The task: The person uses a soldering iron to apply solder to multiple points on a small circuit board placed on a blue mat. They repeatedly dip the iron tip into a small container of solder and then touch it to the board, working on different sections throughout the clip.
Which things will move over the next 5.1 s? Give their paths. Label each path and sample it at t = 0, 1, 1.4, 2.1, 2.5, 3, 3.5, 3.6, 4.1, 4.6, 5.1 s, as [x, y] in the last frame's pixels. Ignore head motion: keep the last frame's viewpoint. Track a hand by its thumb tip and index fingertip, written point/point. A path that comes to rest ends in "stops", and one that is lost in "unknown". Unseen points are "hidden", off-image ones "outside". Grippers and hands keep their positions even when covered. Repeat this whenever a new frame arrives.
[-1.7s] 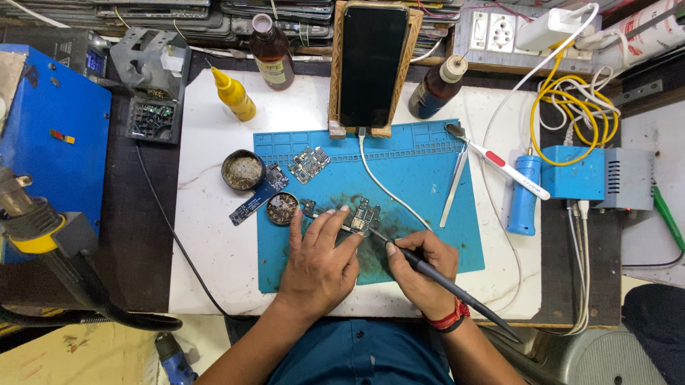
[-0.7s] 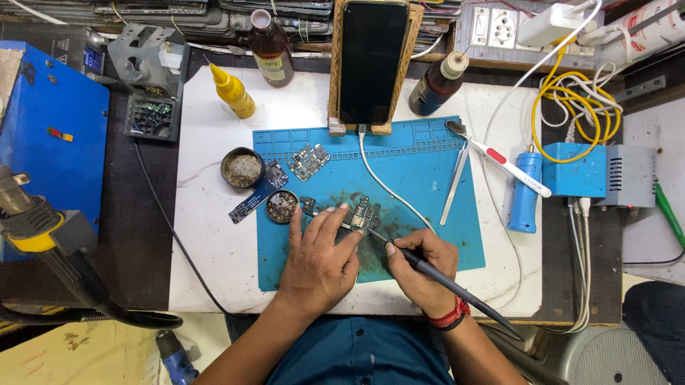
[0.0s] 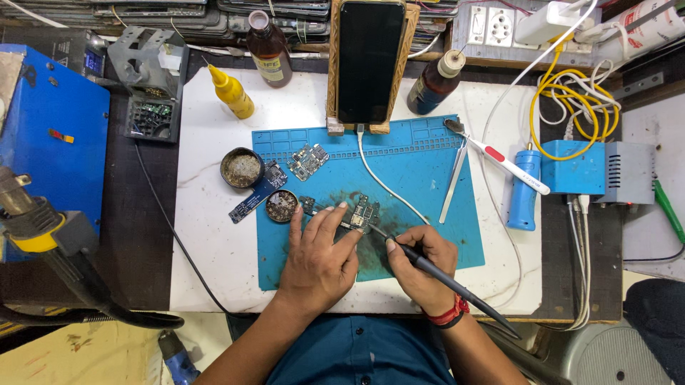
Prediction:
left hand: [353, 249]/[358, 231] [353, 250]/[357, 231] [349, 243]/[347, 219] [354, 242]/[352, 223] [352, 241]/[349, 219] [352, 241]/[354, 221] stops

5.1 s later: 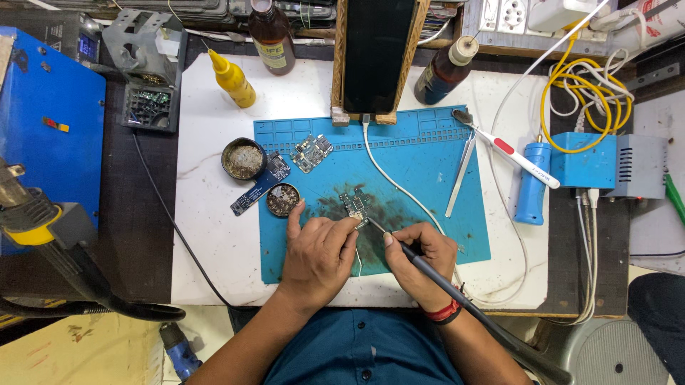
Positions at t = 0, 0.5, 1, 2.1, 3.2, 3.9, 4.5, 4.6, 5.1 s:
black soldering iron: [427, 269] [426, 267] [426, 271] [428, 273] [448, 282] [488, 256] [455, 266] [452, 266] [443, 263]
small round solder tin: [283, 199] [283, 199] [283, 199] [283, 199] [279, 202] [387, 217] [401, 215] stops
left hand: [356, 236]/[357, 219] [356, 236]/[358, 219] [356, 238]/[356, 219] [349, 238]/[350, 219] [288, 216]/[249, 191] [388, 239]/[373, 199] [403, 237]/[388, 202] stops
right hand: [389, 235]/[396, 238] [387, 234]/[395, 236] [390, 238]/[399, 239] [390, 239]/[399, 242] [405, 254]/[412, 245] [464, 232]/[460, 220] [425, 236]/[434, 233] [424, 237]/[432, 235] [419, 236]/[427, 234]

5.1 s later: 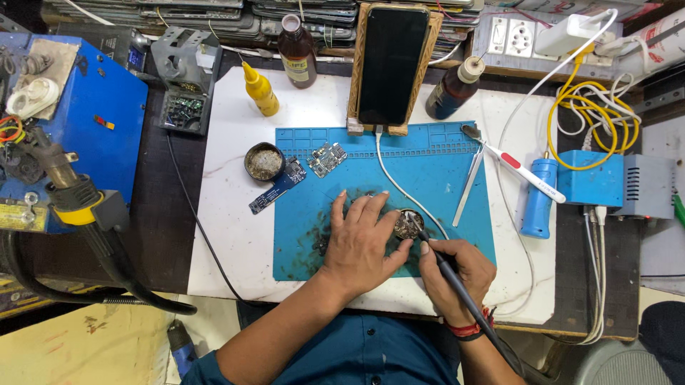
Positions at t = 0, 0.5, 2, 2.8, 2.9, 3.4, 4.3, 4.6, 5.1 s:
black soldering iron: [449, 275] [449, 276] [451, 274] [449, 272] [452, 273] [450, 273] [458, 277] [441, 282] [427, 278]
left hand: [408, 246]/[395, 213] [408, 247]/[397, 213] [409, 247]/[396, 214] [409, 247]/[396, 213] [409, 246]/[396, 213] [408, 246]/[396, 213] [407, 246]/[396, 211] [365, 255]/[354, 228] [371, 264]/[366, 234]
right hand: [427, 247]/[435, 246] [427, 248]/[434, 248] [428, 244]/[435, 243] [428, 244]/[436, 243] [428, 244]/[436, 243] [429, 244]/[436, 243] [436, 245]/[443, 244] [418, 255]/[423, 245] [399, 253]/[409, 254]

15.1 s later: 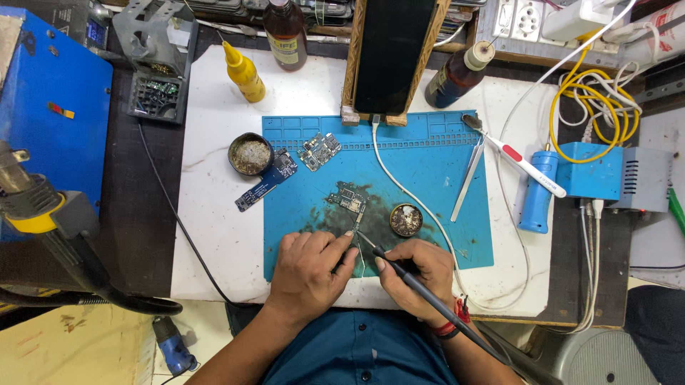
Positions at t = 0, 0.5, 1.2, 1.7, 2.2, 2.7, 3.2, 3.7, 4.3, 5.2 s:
black soldering iron: [409, 278] [409, 279] [408, 280] [409, 280] [422, 277] [426, 274] [412, 287] stops
L-shaped phone circuit board: [353, 203] [353, 204] [353, 203] [352, 203] [352, 209] [341, 195] [339, 189] stops
left hand: [355, 254]/[351, 235] [349, 254]/[350, 235] [348, 254]/[350, 236] [347, 253]/[350, 236] [333, 280]/[336, 236] [361, 259]/[358, 228] [355, 254]/[358, 225] stops
right hand: [381, 260]/[391, 256] [381, 262]/[390, 256] [379, 262]/[389, 257] [379, 261]/[388, 257] [391, 252]/[401, 249] [400, 250]/[407, 241] [385, 267]/[394, 264] stops

